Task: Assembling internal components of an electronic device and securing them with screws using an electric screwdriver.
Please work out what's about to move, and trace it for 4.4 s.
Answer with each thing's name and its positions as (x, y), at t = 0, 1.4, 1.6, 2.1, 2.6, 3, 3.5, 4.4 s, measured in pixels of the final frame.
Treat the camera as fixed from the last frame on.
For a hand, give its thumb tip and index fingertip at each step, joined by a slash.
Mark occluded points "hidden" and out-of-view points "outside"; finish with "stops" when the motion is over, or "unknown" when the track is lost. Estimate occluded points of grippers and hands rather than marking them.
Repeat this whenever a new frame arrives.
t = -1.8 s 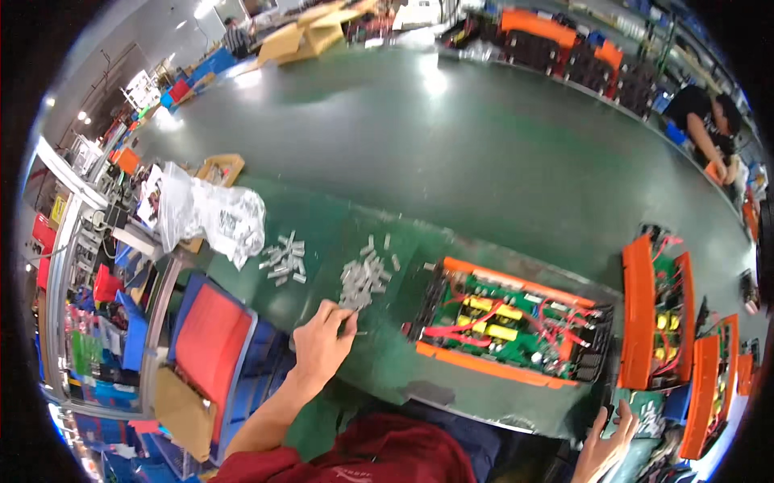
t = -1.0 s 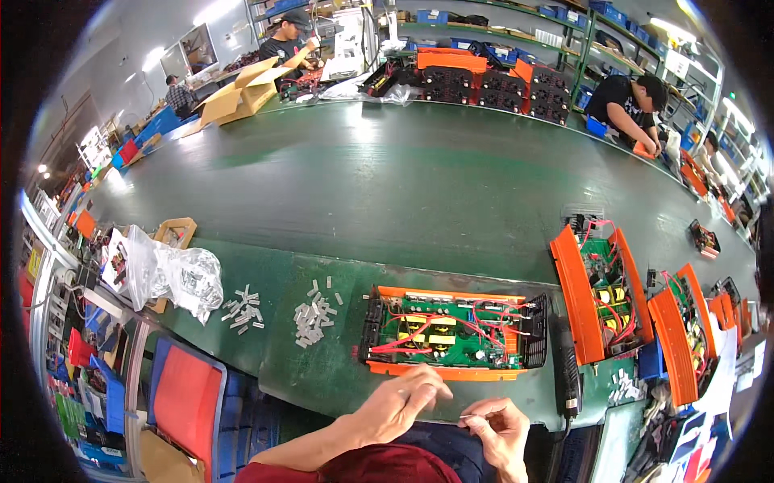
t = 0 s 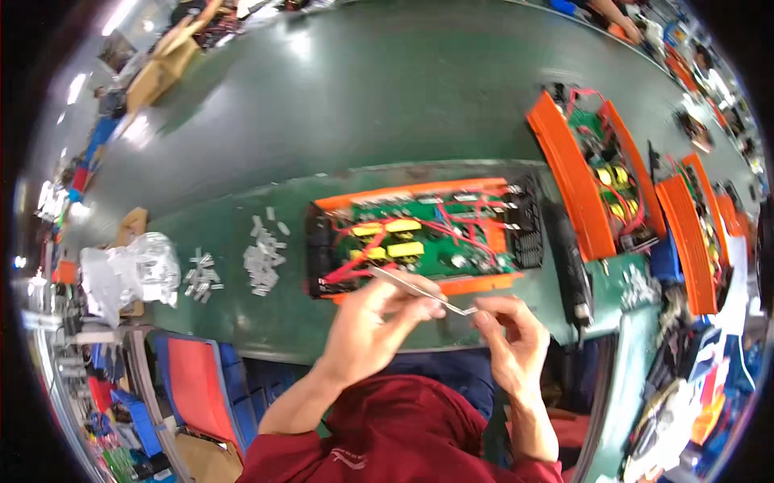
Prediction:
black electric screwdriver: (568, 266) (471, 374) (470, 373) (468, 373) (455, 375) (465, 373) (466, 374) (462, 379)
metal tweezers: (417, 291) (432, 277) (433, 277) (430, 281) (404, 309) (450, 317) (454, 326) (449, 318)
small metal clamp plate: (469, 310) (461, 275) (460, 276) (460, 272) hidden hidden hidden hidden
left hand: (425, 305)/(429, 290) (438, 282)/(439, 267) (436, 283)/(437, 269) (432, 284)/(432, 273) (421, 290)/(435, 274) (424, 307)/(441, 280) (428, 308)/(439, 286) (427, 302)/(434, 284)
right hand: (475, 317)/(477, 304) (489, 400)/(473, 392) (483, 400)/(474, 389) (482, 398)/(469, 390) (461, 410)/(445, 406) (487, 398)/(454, 404) (492, 397)/(460, 405) (493, 387)/(439, 402)

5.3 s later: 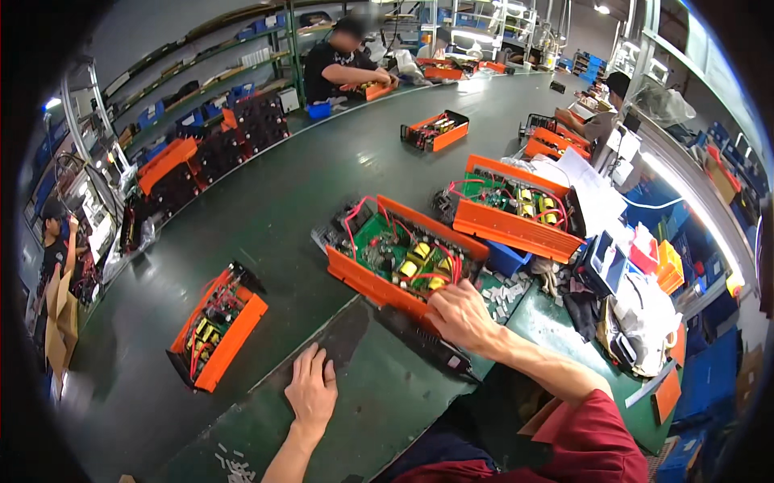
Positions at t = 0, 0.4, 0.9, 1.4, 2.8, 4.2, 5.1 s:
orange inverter chassis with circuit board: (435, 130) (435, 130) (435, 130) (420, 141) (313, 400) (323, 420) (329, 421)
metal tweezers: hidden hidden hidden hidden hidden (337, 467) (317, 442)
left hand: (325, 366)/(319, 354) (320, 370)/(316, 357) (320, 377)/(317, 362) (323, 384)/(321, 370) (290, 424)/(281, 413) (323, 457)/(318, 440) (307, 431)/(296, 437)
right hand: (426, 317)/(433, 309) (469, 256)/(475, 237) (447, 159)/(457, 158) (429, 149)/(430, 156) (384, 414)/(379, 398) (406, 396)/(390, 391) (381, 425)/(366, 391)

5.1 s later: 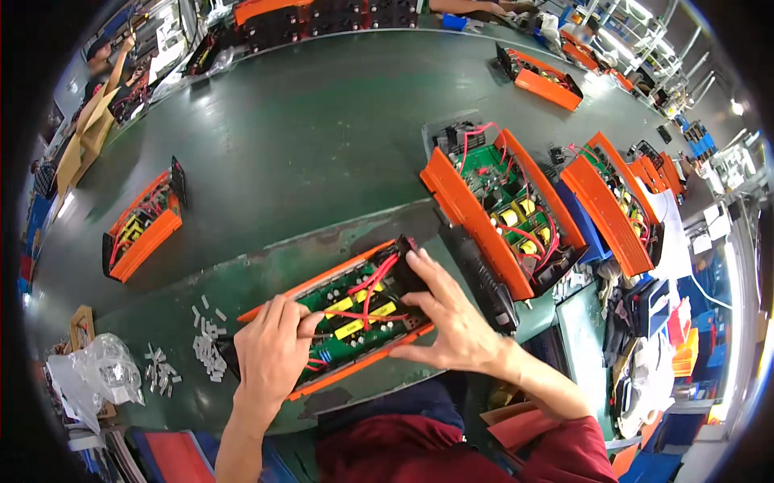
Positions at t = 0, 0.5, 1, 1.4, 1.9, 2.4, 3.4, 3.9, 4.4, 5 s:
orange inverter chassis with circuit board: (541, 78) (541, 78) (541, 78) (541, 78) (541, 78) (541, 78) (499, 70) (487, 71) (465, 80) (558, 29)
metal tweezers: (317, 336) (320, 333) (310, 371) (312, 385) (307, 441) (274, 426) hidden hidden hidden hidden
left hand: (311, 318)/(296, 321) (314, 320)/(301, 319) (305, 356)/(294, 351) (303, 376)/(297, 362) (307, 418)/(283, 404) (276, 406)/(269, 398) (280, 429)/(261, 419) (280, 418)/(267, 411) (267, 396)/(267, 388) (275, 376)/(272, 380)
right hand: (397, 347)/(403, 301) (417, 350)/(414, 321) (414, 341)/(417, 313) (330, 289)/(325, 277) (448, 272)/(445, 255) (432, 292)/(429, 269) (532, 95)/(531, 89) (491, 84)/(497, 72) (462, 100)/(466, 83) (553, 54)/(561, 35)

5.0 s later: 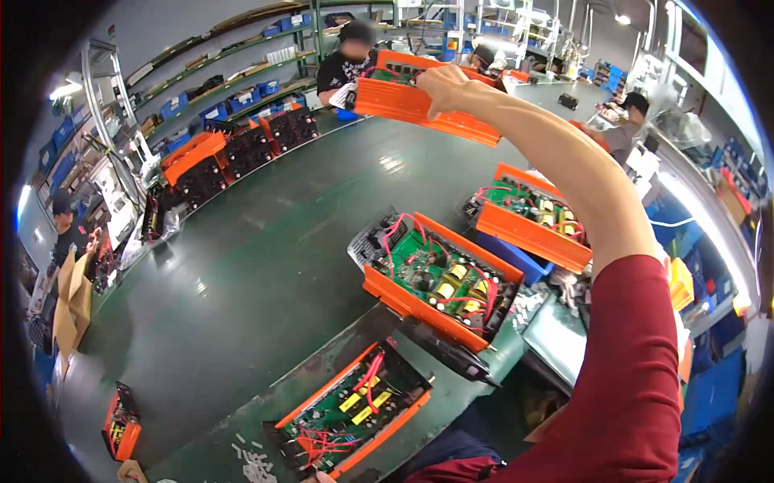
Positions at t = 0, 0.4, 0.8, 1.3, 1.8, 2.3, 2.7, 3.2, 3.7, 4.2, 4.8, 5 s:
orange inverter chassis with circuit board: (426, 97) (525, 166) (532, 178) (527, 196) stops
metal tweezers: hidden hidden outside outside outside (355, 457) (355, 449) (350, 438) (358, 438) (311, 400) (291, 447) (285, 461)
left hand: (319, 474)/(319, 478) (321, 469)/(323, 477) (317, 472)/(322, 480) outside/(326, 481) outside/(324, 480) (344, 450)/(343, 432) (342, 443)/(336, 437) (350, 446)/(333, 443) (340, 443)/(336, 435) (311, 401)/(314, 392) (332, 423)/(319, 413) (288, 461)/(272, 452)
right hand: (431, 122)/(431, 99) (524, 189)/(527, 163) (535, 208)/(534, 179) (455, 370)/(447, 355) (431, 365)/(429, 360) (435, 378)/(421, 368) (434, 381)/(421, 374) (435, 384)/(424, 377) (439, 387)/(427, 381) (433, 396)/(421, 387) (427, 386)/(419, 374) (434, 381)/(427, 369)

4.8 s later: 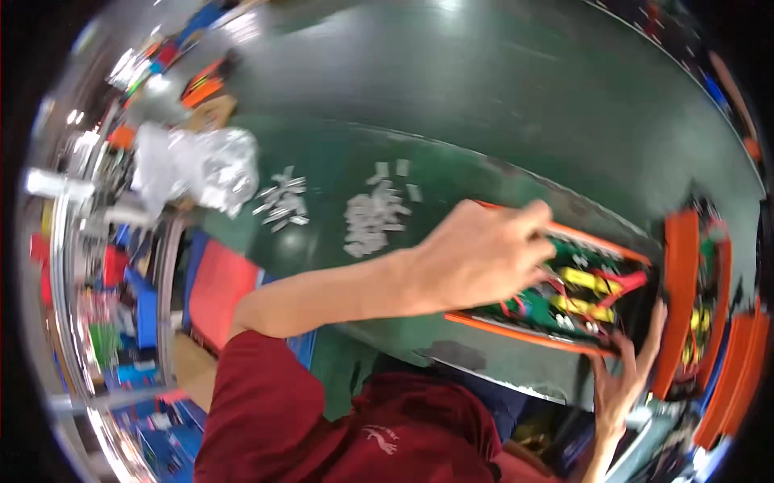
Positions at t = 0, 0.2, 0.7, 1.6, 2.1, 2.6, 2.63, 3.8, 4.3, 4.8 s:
black electric screwdriver: (650, 341) (650, 341) (650, 341) (650, 341) (650, 341) (650, 341) (650, 341) (650, 341) (601, 404) (514, 414)
metal tweezers: (462, 247) (430, 252) (357, 194) (455, 351) (517, 331) (516, 334) (517, 334) (539, 323) stops
small metal clamp plate: hidden hidden hidden hidden (549, 360) (553, 362) (552, 361) (570, 331) (558, 328) (560, 329)
left hand: (530, 278)/(537, 255) (432, 255)/(430, 225) (365, 206)/(356, 199) (453, 323)/(479, 328) (520, 343)/(524, 323) (520, 348)/(522, 330) (520, 349)/(521, 331) (536, 324)/(543, 318) (527, 325)/(536, 319) (529, 324)/(540, 316)
right hand: (596, 351)/(614, 338) (609, 358)/(624, 345) (620, 369)/(629, 357) (525, 373)/(528, 360) (556, 365)/(553, 352) (554, 365)/(552, 352) (553, 365)/(552, 352) (641, 386)/(644, 377) (563, 443)/(588, 424) (504, 447)/(502, 430)

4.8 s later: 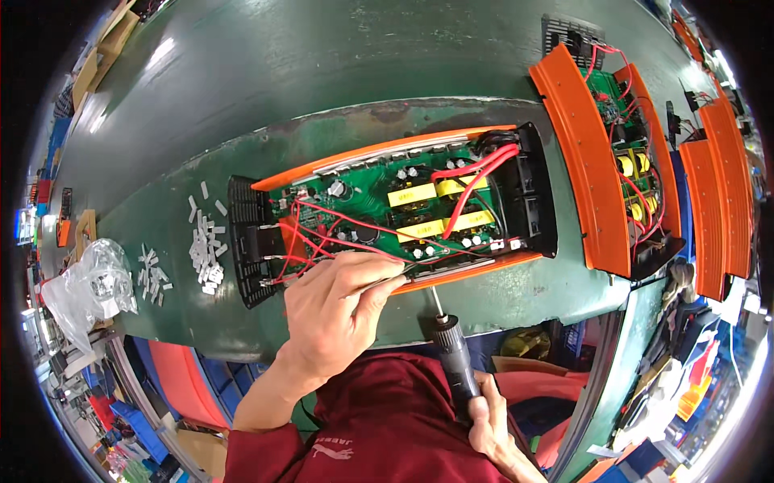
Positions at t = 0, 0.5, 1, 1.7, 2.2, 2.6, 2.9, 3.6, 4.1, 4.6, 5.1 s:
metal tweezers: (387, 279) (386, 279) (365, 289) (399, 308) (379, 295) (377, 302) (391, 292) (404, 268) (363, 299) (297, 370) (292, 355)
left hand: (387, 278)/(384, 268) (398, 278)/(393, 263) (386, 283)/(381, 267) (414, 287)/(423, 274) (397, 289)/(398, 271) (397, 289)/(398, 276) (395, 299)/(395, 282) (379, 284)/(391, 267) (357, 247)/(364, 233) (320, 326)/(304, 322) (315, 323)/(301, 307)
right hand: (467, 398)/(461, 378) (480, 395)/(459, 372) (494, 388)/(448, 387) (486, 387)/(445, 386) (484, 388)/(442, 384) (486, 390)/(439, 385) (487, 394)/(441, 390) (462, 403)/(443, 390) (462, 402)/(444, 388) (472, 394)/(452, 390) (477, 393)/(462, 390)

